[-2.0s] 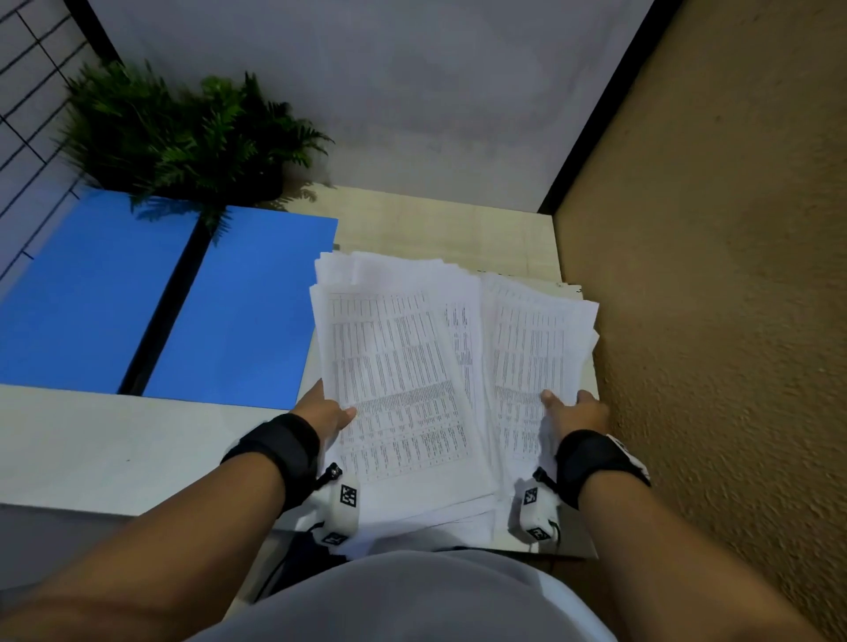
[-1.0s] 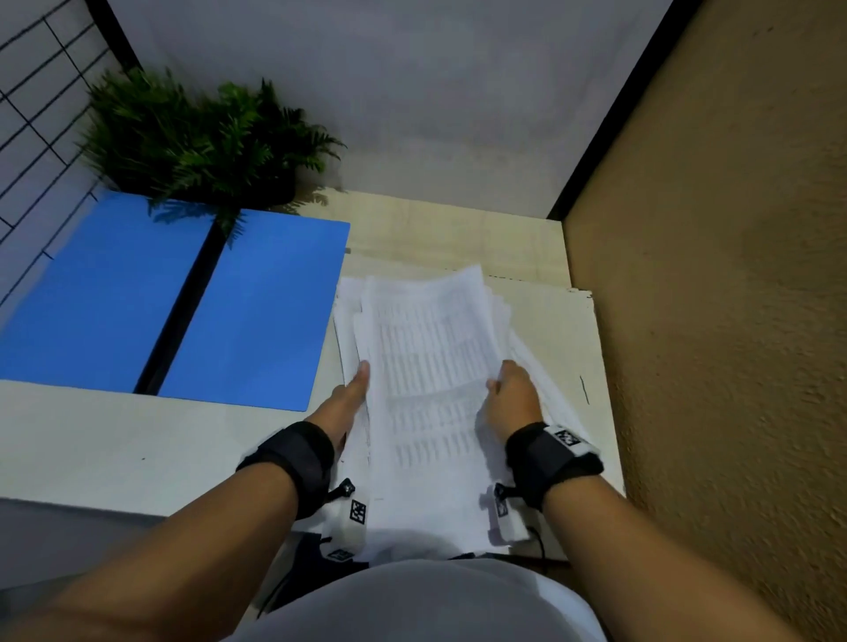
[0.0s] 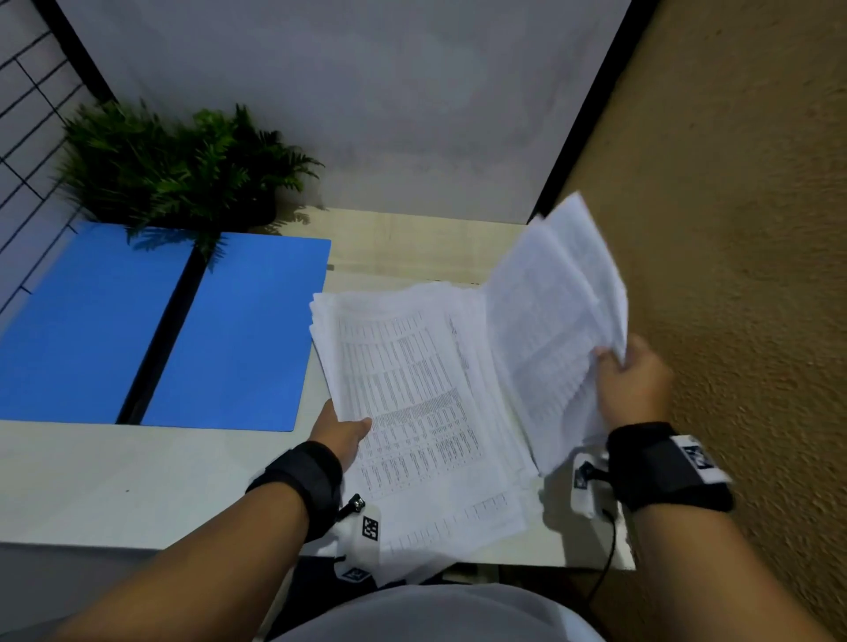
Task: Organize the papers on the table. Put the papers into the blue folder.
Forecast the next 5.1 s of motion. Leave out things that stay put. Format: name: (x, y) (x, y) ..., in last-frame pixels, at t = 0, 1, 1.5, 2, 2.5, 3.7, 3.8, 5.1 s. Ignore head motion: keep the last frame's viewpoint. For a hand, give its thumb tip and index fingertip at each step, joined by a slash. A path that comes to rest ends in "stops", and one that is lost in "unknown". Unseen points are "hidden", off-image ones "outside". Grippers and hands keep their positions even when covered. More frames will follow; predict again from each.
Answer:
stack of printed papers: (417, 421) (435, 410) (490, 242) (474, 288) (477, 305) (467, 319) (468, 318) (466, 302)
left hand: (370, 422)/(363, 399) (401, 412)/(382, 383) (425, 307)/(415, 272) (429, 302)/(413, 264) (431, 313)/(407, 251) (398, 198)/(381, 189) (394, 202)/(382, 193) (434, 240)/(378, 166)
right hand: (604, 345)/(604, 351) (497, 415)/(495, 396) (517, 335)/(527, 298) (517, 323)/(530, 291) (535, 320)/(550, 270) (593, 252)/(584, 222) (589, 256)/(591, 215) (538, 256)/(554, 228)

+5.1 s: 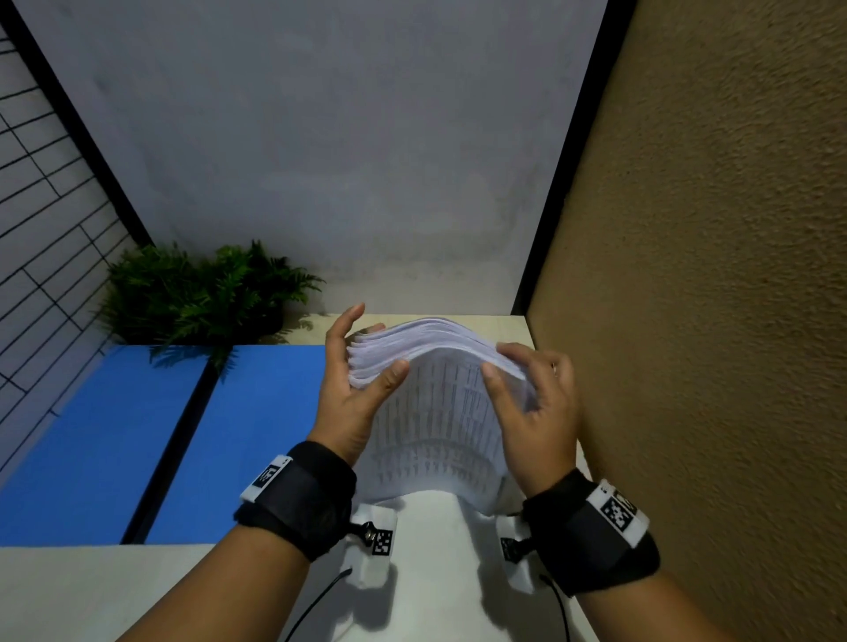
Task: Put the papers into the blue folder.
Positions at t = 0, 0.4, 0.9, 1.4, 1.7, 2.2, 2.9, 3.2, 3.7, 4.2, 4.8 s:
stack of printed papers: (439, 410) (440, 415) (443, 406) (447, 410) (450, 415) (447, 405) (449, 396) (458, 396) (456, 397) (452, 406) (437, 396)
left hand: (408, 362)/(363, 303) (378, 331)/(359, 312) (403, 366)/(371, 333) (414, 384)/(402, 361) (419, 393)/(387, 356) (404, 345)/(379, 302) (422, 346)/(380, 305) (436, 381)/(398, 333) (425, 370)/(406, 353) (429, 406)/(398, 357) (406, 343)/(383, 331)
right hand: (495, 368)/(506, 343) (509, 364)/(518, 346) (496, 374)/(551, 335) (481, 406)/(496, 375) (494, 397)/(540, 351) (495, 369)/(527, 325) (509, 357)/(518, 346) (511, 354)/(533, 331) (494, 380)/(510, 357) (485, 412)/(512, 360) (479, 363)/(517, 317)

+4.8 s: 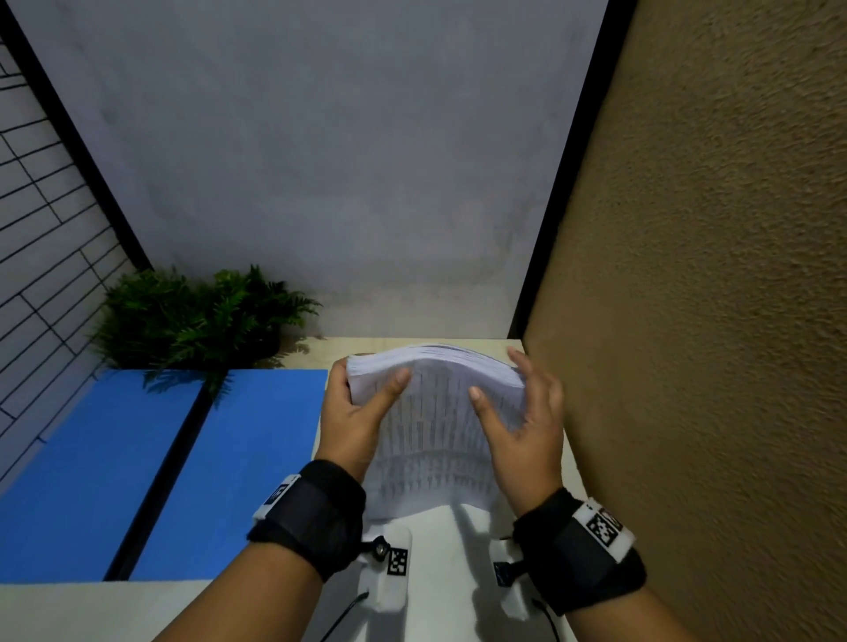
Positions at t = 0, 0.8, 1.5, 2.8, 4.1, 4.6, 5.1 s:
stack of printed papers: (434, 426) (442, 421) (431, 419) (408, 467) (285, 488) (291, 506) (295, 501)
blue folder with black spine: (165, 474) (165, 474) (165, 474) (165, 474) (165, 474) (154, 537) (88, 533)
left hand: (403, 373)/(379, 360) (372, 334)/(379, 358) (362, 406)/(358, 394) (361, 467)/(353, 440) (192, 609)/(178, 613) (63, 588)/(30, 589) (153, 505)/(160, 462)
right hand: (476, 393)/(513, 347) (475, 413)/(493, 393) (516, 439)/(542, 434) (481, 475)/(480, 456) (310, 508)/(321, 496) (312, 536)/(335, 522) (334, 486)/(366, 505)

